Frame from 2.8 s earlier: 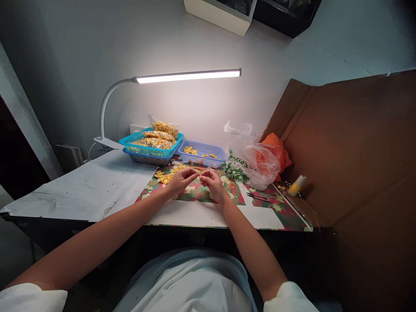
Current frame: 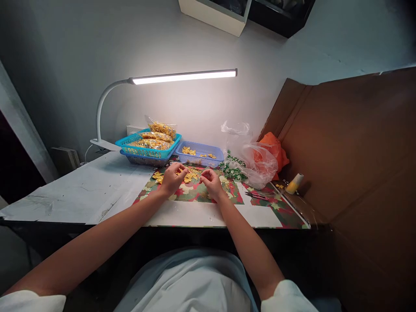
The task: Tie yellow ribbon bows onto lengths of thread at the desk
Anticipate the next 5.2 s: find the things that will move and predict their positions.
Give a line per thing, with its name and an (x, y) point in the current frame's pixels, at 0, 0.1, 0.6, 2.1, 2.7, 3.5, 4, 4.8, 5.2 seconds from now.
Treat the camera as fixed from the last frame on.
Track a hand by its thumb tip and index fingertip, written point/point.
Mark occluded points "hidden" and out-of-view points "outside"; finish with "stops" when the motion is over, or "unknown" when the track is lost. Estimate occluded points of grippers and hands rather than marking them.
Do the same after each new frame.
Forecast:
length of thin yellow thread: (194, 173) (196, 175) (197, 176) (200, 170) (208, 169) (205, 163) (205, 165) (197, 165) (195, 177)
left hand: (187, 169)/(186, 175) (192, 174)/(188, 177) (195, 176)/(194, 180) (193, 170)/(191, 174) (191, 171)/(189, 174) (178, 157)/(178, 159) (176, 156)/(175, 158) (180, 160)/(180, 163) (196, 179)/(192, 182)
right hand: (200, 177)/(202, 176) (199, 178)/(202, 176) (197, 178)/(200, 177) (207, 173)/(209, 172) (226, 169)/(225, 169) (232, 172)/(232, 171) (235, 172)/(234, 172) (213, 175)/(211, 174) (194, 179)/(195, 178)

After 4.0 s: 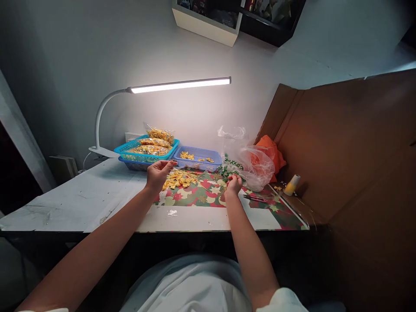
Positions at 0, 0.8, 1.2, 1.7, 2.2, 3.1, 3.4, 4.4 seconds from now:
length of thin yellow thread: (203, 169) (195, 170) (193, 181) (194, 175) (188, 122) (207, 97) (212, 96) (234, 109)
left hand: (174, 162)/(173, 164) (178, 165)/(179, 168) (194, 183)/(191, 186) (192, 171)/(189, 175) (185, 110)/(180, 110) (205, 62)/(199, 59) (212, 53)/(205, 50) (238, 56)/(231, 56)
right hand: (233, 175)/(232, 176) (211, 179)/(210, 178) (192, 183)/(193, 183) (195, 178)/(195, 181) (189, 131)/(190, 134) (207, 118)/(208, 123) (212, 120)/(213, 124) (226, 144)/(225, 147)

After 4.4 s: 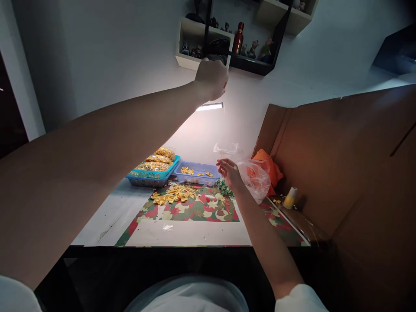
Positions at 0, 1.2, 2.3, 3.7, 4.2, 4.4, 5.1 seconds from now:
length of thin yellow thread: (224, 130) (248, 107) (162, 187) (137, 196) (136, 196) (136, 195) (138, 193)
left hand: (224, 89)/(220, 89) (239, 58)/(225, 54) (126, 183)/(131, 181) (124, 187)/(125, 187) stops
right hand: (218, 160)/(218, 163) (264, 154)/(263, 157) (200, 196)/(203, 198) (155, 208)/(156, 208) (155, 207)/(158, 209) (157, 210)/(159, 211) (178, 221)/(178, 224)

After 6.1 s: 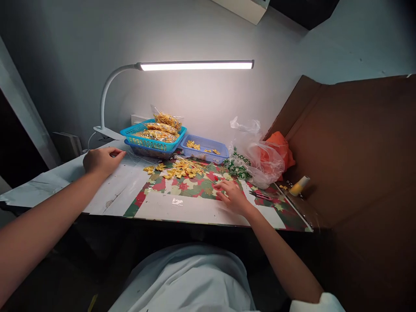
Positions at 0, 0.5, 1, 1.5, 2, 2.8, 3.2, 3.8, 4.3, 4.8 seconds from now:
length of thin yellow thread: (138, 161) (138, 160) (139, 158) (139, 159) (139, 159) (139, 159) (140, 161) (151, 140) (154, 124) (145, 117)
left hand: (124, 153)/(119, 153) (124, 153)/(118, 153) (124, 153)/(118, 154) (125, 153)/(119, 154) (125, 153)/(119, 154) (126, 154)/(122, 154) (132, 153)/(125, 155) (139, 121)/(134, 122) (148, 106)/(141, 107) (138, 104)/(125, 100)
right hand: (216, 193)/(212, 190) (213, 206)/(208, 193) (218, 205)/(216, 191) (215, 206)/(213, 191) (217, 204)/(215, 190) (195, 213)/(197, 195) (201, 216)/(202, 199) (200, 215)/(201, 199) (205, 215)/(204, 199) (205, 215)/(205, 198)

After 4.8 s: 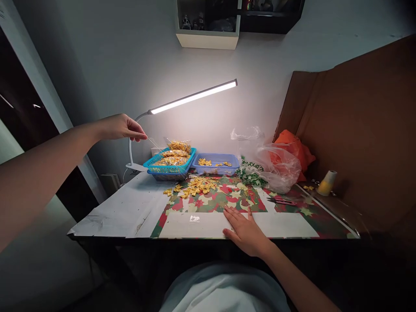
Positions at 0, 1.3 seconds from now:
length of thin yellow thread: (158, 149) (174, 153)
left hand: (151, 141)/(143, 140) (174, 144)/(168, 147)
right hand: (223, 228)/(222, 211) (164, 155)/(167, 150)

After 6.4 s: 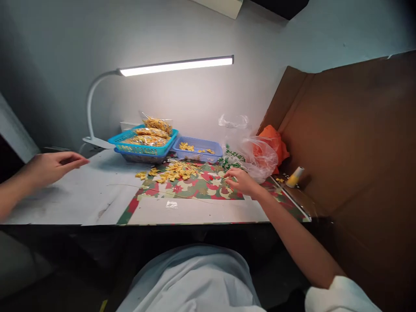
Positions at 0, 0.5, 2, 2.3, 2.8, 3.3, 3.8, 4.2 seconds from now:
length of thin yellow thread: (133, 185) (172, 143) (206, 135) (206, 135) (203, 136) (193, 147) (160, 171) (141, 173)
left hand: (91, 155)/(84, 159) (177, 138)/(166, 139) (190, 152)/(185, 158) (180, 165)/(175, 170) (172, 164)/(166, 168) (139, 160)/(134, 164) (134, 158)/(125, 161) (114, 155)/(94, 160)
right hand: (225, 180)/(222, 179) (171, 139)/(168, 144) (225, 108)/(224, 110) (238, 97)/(236, 99) (238, 98)/(235, 99) (240, 103)/(237, 105) (185, 168)/(188, 171) (199, 165)/(201, 168)

